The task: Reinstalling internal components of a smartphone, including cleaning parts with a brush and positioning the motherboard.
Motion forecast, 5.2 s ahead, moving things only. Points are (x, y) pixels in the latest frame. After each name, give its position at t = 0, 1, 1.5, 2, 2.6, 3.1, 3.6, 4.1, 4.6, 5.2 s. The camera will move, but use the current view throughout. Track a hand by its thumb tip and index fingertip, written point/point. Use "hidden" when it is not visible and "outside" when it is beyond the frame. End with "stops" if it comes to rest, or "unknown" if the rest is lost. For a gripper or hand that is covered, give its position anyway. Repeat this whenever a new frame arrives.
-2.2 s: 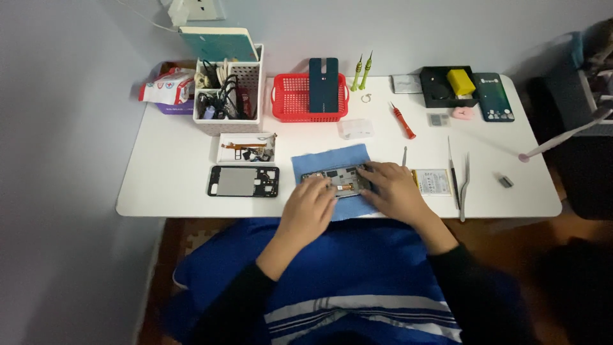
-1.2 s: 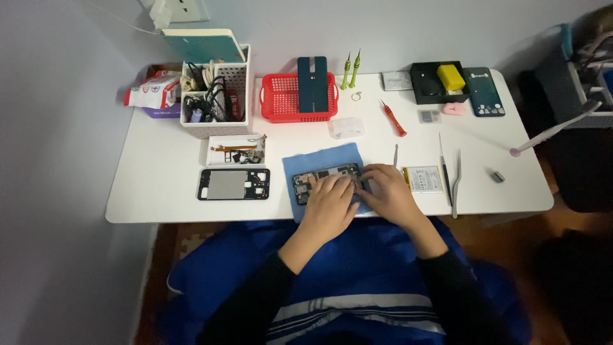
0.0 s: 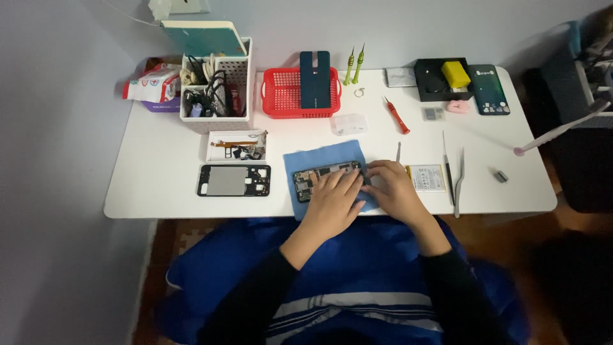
left hand: (363, 202)/(361, 179) (362, 199)/(359, 173) (361, 199)/(359, 175) (343, 189)/(340, 167) (339, 200)/(332, 182) (331, 205)/(326, 187) (320, 207)/(319, 193) (318, 208)/(318, 199) (317, 211)/(318, 194) (316, 211)/(318, 194)
right hand: (364, 187)/(367, 176) (364, 189)/(363, 183) (362, 193)/(362, 186) (362, 192)/(360, 188) (363, 192)/(361, 188) (344, 195)/(339, 187) (327, 200)/(322, 192) stops

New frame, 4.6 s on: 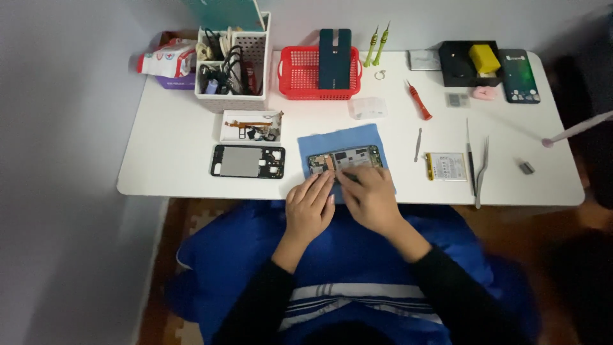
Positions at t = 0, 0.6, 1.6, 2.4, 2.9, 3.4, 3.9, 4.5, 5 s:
orange flex ribbon cable: (249, 124) (249, 124) (249, 124) (249, 124) (249, 124) (249, 124) (253, 121) (251, 126) (290, 150)
left hand: (333, 195)/(334, 178) (331, 196)/(334, 178) (348, 197)/(336, 174) (351, 190)/(338, 178) (345, 204)/(334, 172) (231, 135)/(246, 126) (219, 126)/(229, 129) (225, 129)/(233, 127) (273, 152)/(274, 156)
right hand: (342, 185)/(337, 176) (338, 186)/(336, 178) (491, 164)/(497, 143) (489, 166)/(495, 146) (490, 165)/(492, 151) (489, 164)/(484, 154) (482, 167)/(487, 154) (484, 168)/(483, 156) (495, 173)/(498, 160)

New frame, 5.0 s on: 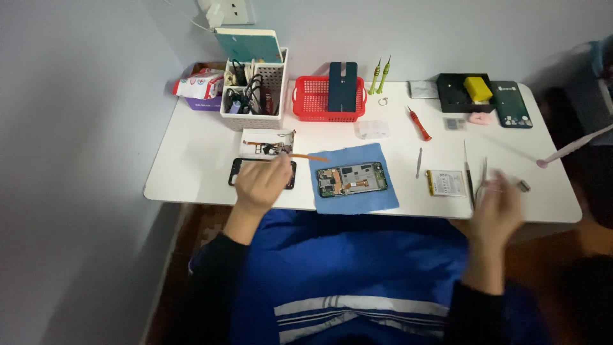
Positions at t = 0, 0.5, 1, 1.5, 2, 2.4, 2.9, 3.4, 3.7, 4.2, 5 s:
orange flex ribbon cable: (305, 156) (354, 205) (366, 225) (367, 218) (356, 209) (351, 170) (351, 167) (353, 168) (353, 168) (360, 167) (360, 169)
left hand: (289, 158)/(290, 161) (333, 193)/(336, 191) (348, 220)/(353, 218) (348, 228)/(353, 223) (347, 213)/(352, 207) (336, 176)/(336, 172) (339, 183)/(338, 166) (345, 187)/(339, 172) (352, 188)/(342, 173) (349, 184)/(341, 173) (346, 184)/(342, 172)
right hand: (494, 183)/(497, 172) (369, 210)/(366, 203) (383, 228)/(384, 225) (381, 216)/(382, 211) (361, 216)/(355, 198) (350, 171)/(351, 167) (352, 167)/(352, 165) (351, 169)/(351, 166) (354, 165)/(354, 159) (375, 163)/(378, 157) (373, 165)/(380, 161)

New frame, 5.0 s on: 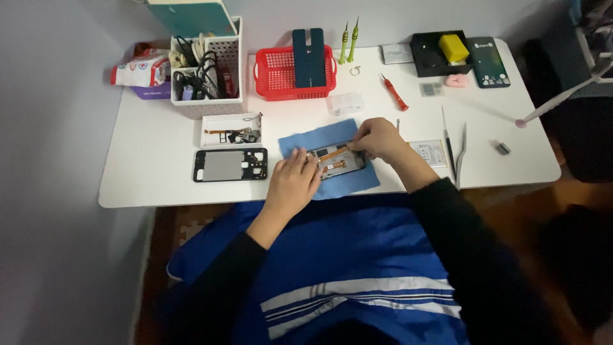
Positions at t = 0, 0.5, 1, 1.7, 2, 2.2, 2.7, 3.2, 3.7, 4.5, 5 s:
left hand: (321, 171)/(315, 158) (322, 171)/(315, 164) (311, 165)/(312, 159) (310, 167)/(310, 161) (310, 165)/(310, 161) (309, 166)/(309, 159) (310, 166)/(310, 161) (284, 155)/(286, 151) (208, 132)/(211, 130) (222, 132)/(221, 129) (214, 123)/(213, 127)
right hand: (349, 146)/(355, 141) (353, 141)/(361, 140) (326, 164)/(321, 155) (318, 166)/(317, 165) (319, 167)/(316, 163) (321, 162)/(312, 155) (320, 166)/(317, 162) (324, 157)/(312, 151) (325, 156)/(317, 147) (327, 155)/(321, 148) (330, 151)/(325, 146)

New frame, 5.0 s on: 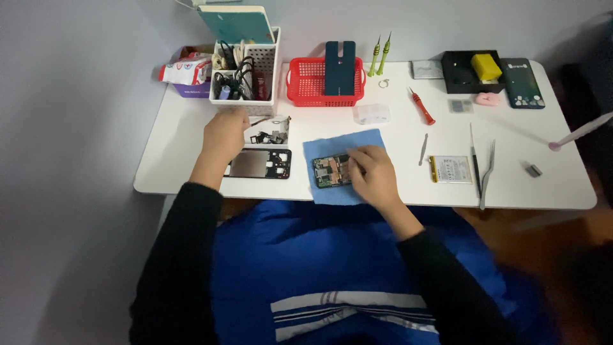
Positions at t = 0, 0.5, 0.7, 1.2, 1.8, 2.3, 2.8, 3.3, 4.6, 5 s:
orange flex ribbon cable: (259, 122) (339, 159) (346, 159) (351, 166) (350, 166) (353, 166) stops
left hand: (245, 123)/(243, 126) (335, 160)/(334, 156) (341, 160)/(342, 156) (330, 175)/(334, 166) (341, 182)/(338, 171) (344, 174)/(338, 176) stops
right hand: (352, 158)/(348, 152) (338, 160)/(338, 143) (348, 162)/(349, 159) (359, 157)/(359, 161) (357, 157)/(360, 160) (364, 154)/(368, 149) (380, 154)/(383, 152) (380, 161)/(383, 156) (386, 152)/(394, 150) (373, 160)/(388, 155)

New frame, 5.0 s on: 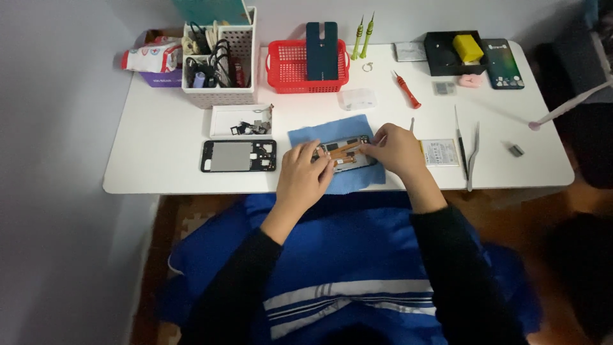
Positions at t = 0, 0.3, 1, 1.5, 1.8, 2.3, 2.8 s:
left hand: (331, 162)/(326, 162) (332, 162)/(327, 160) (333, 162)/(328, 160) (333, 162)/(328, 161) (330, 160)/(328, 159) (334, 162)/(329, 159) (280, 150)/(286, 148)
right hand: (362, 146)/(377, 141) (368, 137)/(371, 135) (348, 170)/(354, 152) (356, 170)/(359, 151) (369, 189)/(374, 171) (363, 196)/(379, 174) (364, 196)/(379, 175)

